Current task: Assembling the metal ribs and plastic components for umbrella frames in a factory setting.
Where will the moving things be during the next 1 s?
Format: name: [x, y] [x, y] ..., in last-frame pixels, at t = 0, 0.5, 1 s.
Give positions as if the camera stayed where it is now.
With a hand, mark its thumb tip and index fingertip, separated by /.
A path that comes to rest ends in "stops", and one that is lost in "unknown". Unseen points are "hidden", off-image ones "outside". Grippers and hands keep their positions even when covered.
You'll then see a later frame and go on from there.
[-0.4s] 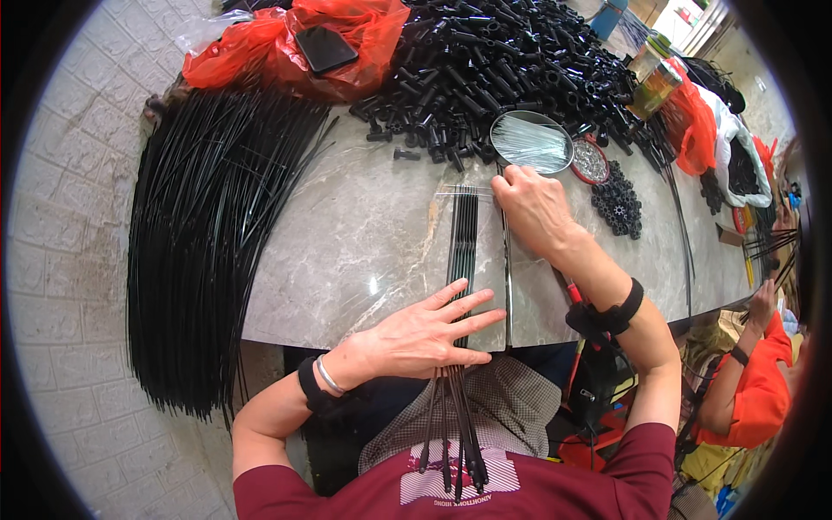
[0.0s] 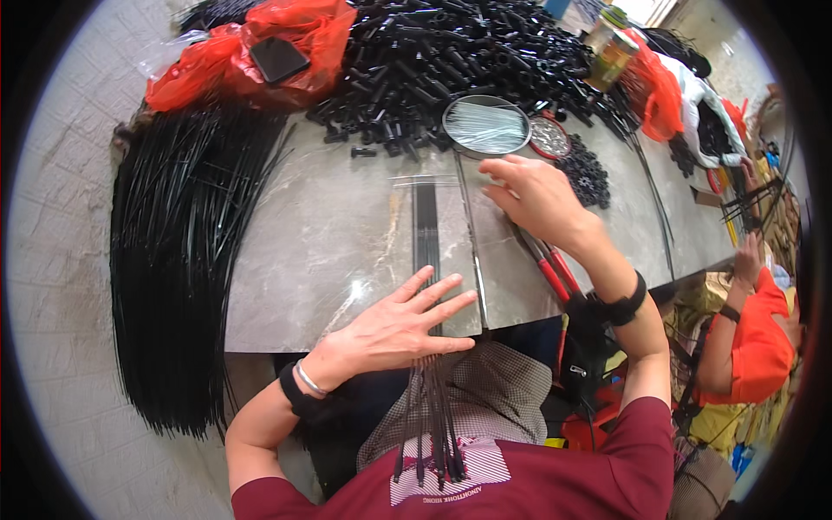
bundle of black umbrella ribs: [428, 325] [425, 308] [431, 298]
red-handled pliers: [537, 252] [549, 239] [562, 267]
left hand: [427, 346]/[473, 344] [439, 346]/[475, 337] [439, 340]/[473, 308]
right hand: [496, 193]/[497, 180] [551, 262]/[559, 225] [435, 378]/[406, 356]

